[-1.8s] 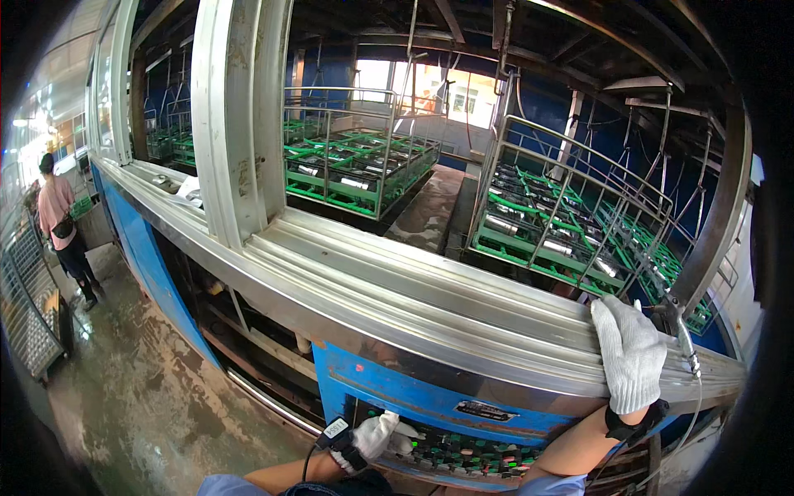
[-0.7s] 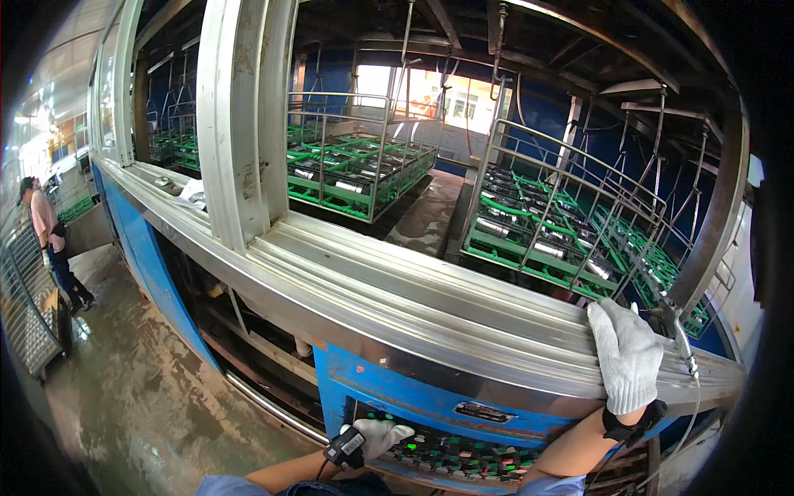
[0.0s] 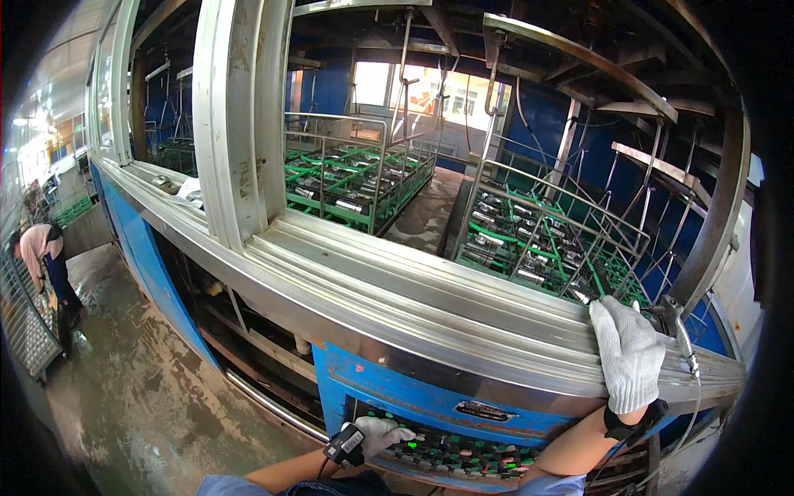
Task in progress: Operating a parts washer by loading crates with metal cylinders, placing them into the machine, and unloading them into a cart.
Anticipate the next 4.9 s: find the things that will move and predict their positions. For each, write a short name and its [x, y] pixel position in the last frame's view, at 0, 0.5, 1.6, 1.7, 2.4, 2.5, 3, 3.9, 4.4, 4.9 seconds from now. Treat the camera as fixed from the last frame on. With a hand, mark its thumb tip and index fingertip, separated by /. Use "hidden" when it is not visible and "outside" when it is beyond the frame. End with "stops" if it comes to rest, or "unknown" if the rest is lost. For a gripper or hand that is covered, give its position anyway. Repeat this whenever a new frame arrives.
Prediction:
left hand: [400, 435]/[404, 434] [405, 436]/[408, 434] [406, 436]/[408, 435] [405, 436]/[406, 435] [407, 436]/[406, 437] [408, 436]/[409, 436] [407, 434]/[410, 433] [384, 420]/[390, 421] [391, 421]/[396, 420] [393, 419]/[397, 418]
right hand: [600, 313]/[611, 303] [599, 313]/[608, 305] [598, 314]/[607, 305] [597, 314]/[607, 304] [597, 315]/[608, 306] [597, 315]/[608, 306] [597, 315]/[607, 306] [599, 316]/[610, 305] [602, 316]/[611, 304] [580, 446]/[588, 440]

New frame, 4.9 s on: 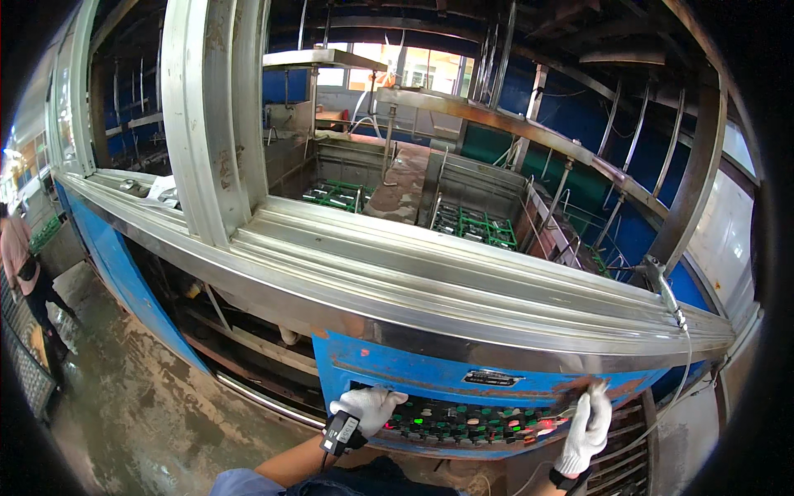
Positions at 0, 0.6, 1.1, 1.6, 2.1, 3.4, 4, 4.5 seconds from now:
left hand: [397, 397]/[400, 395] [398, 398]/[401, 395] [399, 398]/[397, 397] [401, 398]/[397, 401] [402, 398]/[396, 398] [404, 403]/[388, 407] stops
right hand: [583, 401]/[590, 395] [534, 414]/[530, 423] [533, 415]/[527, 432] [539, 413]/[522, 428] stops

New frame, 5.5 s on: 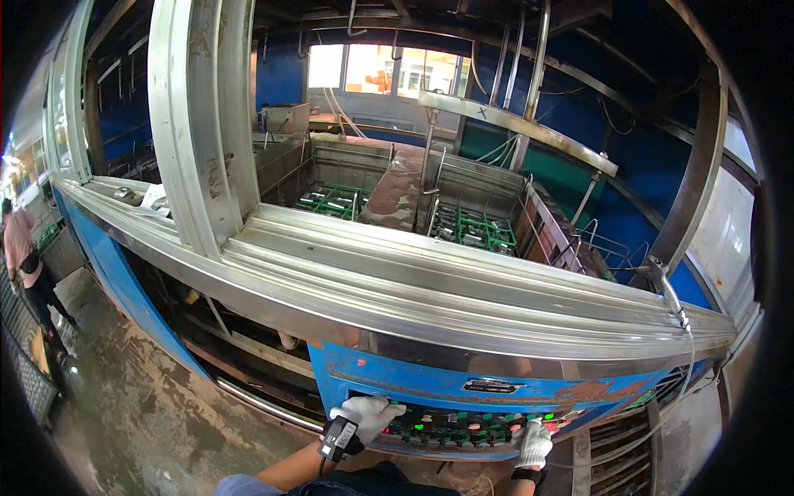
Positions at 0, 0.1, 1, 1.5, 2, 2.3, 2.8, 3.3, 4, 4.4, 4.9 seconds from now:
metal air blow gun with hose: [667, 289] [667, 289] [667, 289] [667, 289] [667, 289] [667, 289] [687, 266] outside outside outside outside
left hand: [403, 409]/[386, 411] [404, 408]/[387, 412] [429, 462]/[415, 462] [501, 476]/[505, 452] [524, 455]/[531, 435] [529, 429]/[525, 428] [525, 408]/[523, 411] [483, 408]/[493, 404] [497, 380]/[514, 374] [500, 348]/[497, 353] [501, 339]/[499, 348]
right hand: [538, 417]/[521, 432] [538, 417]/[523, 432] [535, 419]/[517, 437] [512, 436]/[517, 431] [510, 433]/[514, 428] [672, 353]/[682, 341] [677, 298]/[677, 303] outside outside outside outside

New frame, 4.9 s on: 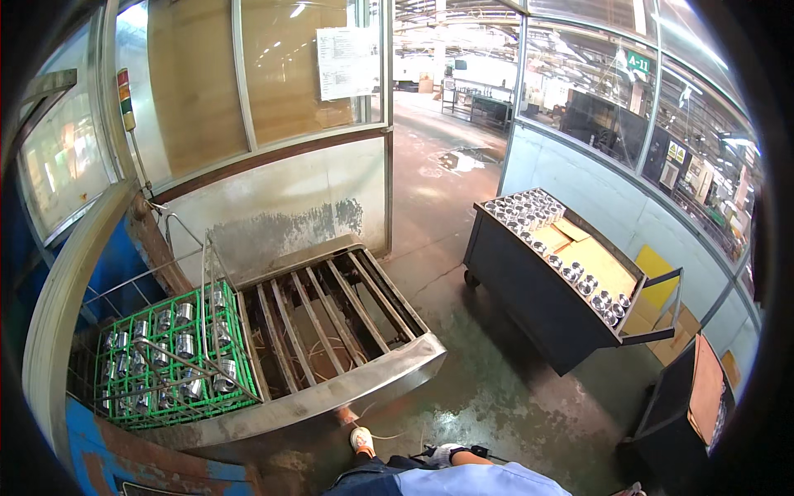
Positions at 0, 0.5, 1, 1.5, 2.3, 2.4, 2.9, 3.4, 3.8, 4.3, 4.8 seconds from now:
metal air blow gun with hose: [429, 453] [422, 458] [421, 464] [415, 467] [404, 474] [403, 474] [393, 479] [387, 481] [381, 485] [382, 492] outside
right hand: [425, 465]/[432, 462] [416, 471]/[426, 468] [413, 475]/[418, 466] [407, 478]/[412, 470] [398, 485]/[402, 477] [397, 485]/[400, 475] [388, 488]/[397, 485] [380, 492]/[385, 487] [373, 491]/[380, 486] [367, 494]/[374, 488] outside/[369, 492]

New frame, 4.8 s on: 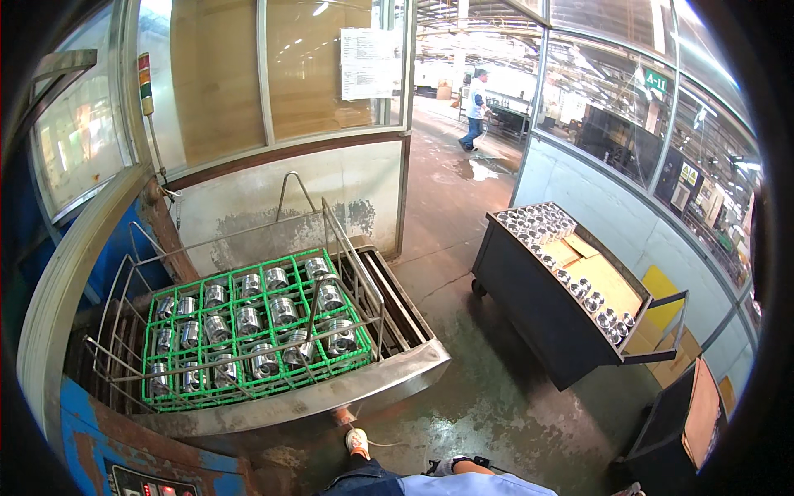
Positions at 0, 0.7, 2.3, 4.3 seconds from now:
metal air blow gun with hose: [433, 466] [413, 466] [391, 478] [358, 492]
right hand: [420, 467]/[424, 463] [412, 476]/[417, 471] [381, 489]/[389, 491] outside

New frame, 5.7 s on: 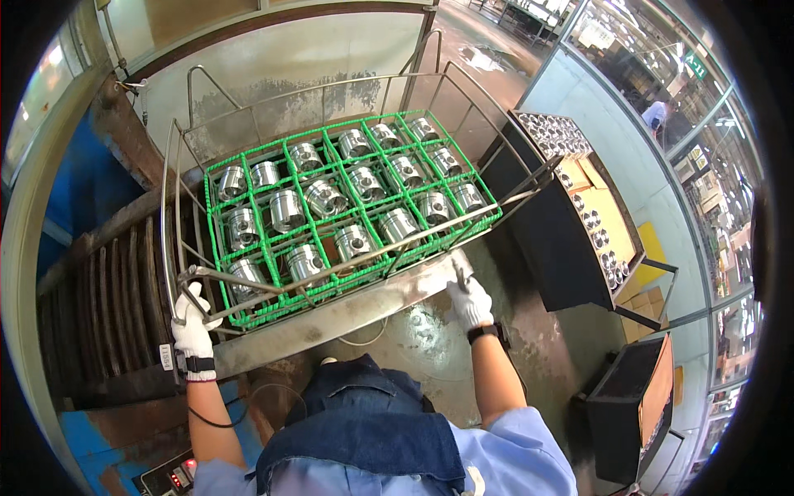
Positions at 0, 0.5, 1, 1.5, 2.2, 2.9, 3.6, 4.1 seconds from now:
metal air blow gun with hose: [460, 277] [443, 293] [392, 307] [365, 331] [436, 278] [287, 242] [393, 163] [290, 198]
left hand: [194, 299]/[195, 286] [194, 294]/[194, 281] [198, 295]/[198, 279] [205, 298]/[204, 280] [211, 299]/[208, 281] [210, 305]/[207, 288] [200, 303]/[202, 298] [206, 309]/[204, 293]
right hand: [446, 285]/[451, 287] [433, 300]/[438, 303] [384, 320]/[393, 321] [356, 338]/[360, 331] [412, 292]/[414, 278] [308, 252]/[309, 245] [395, 167]/[394, 160] [295, 198]/[306, 198]

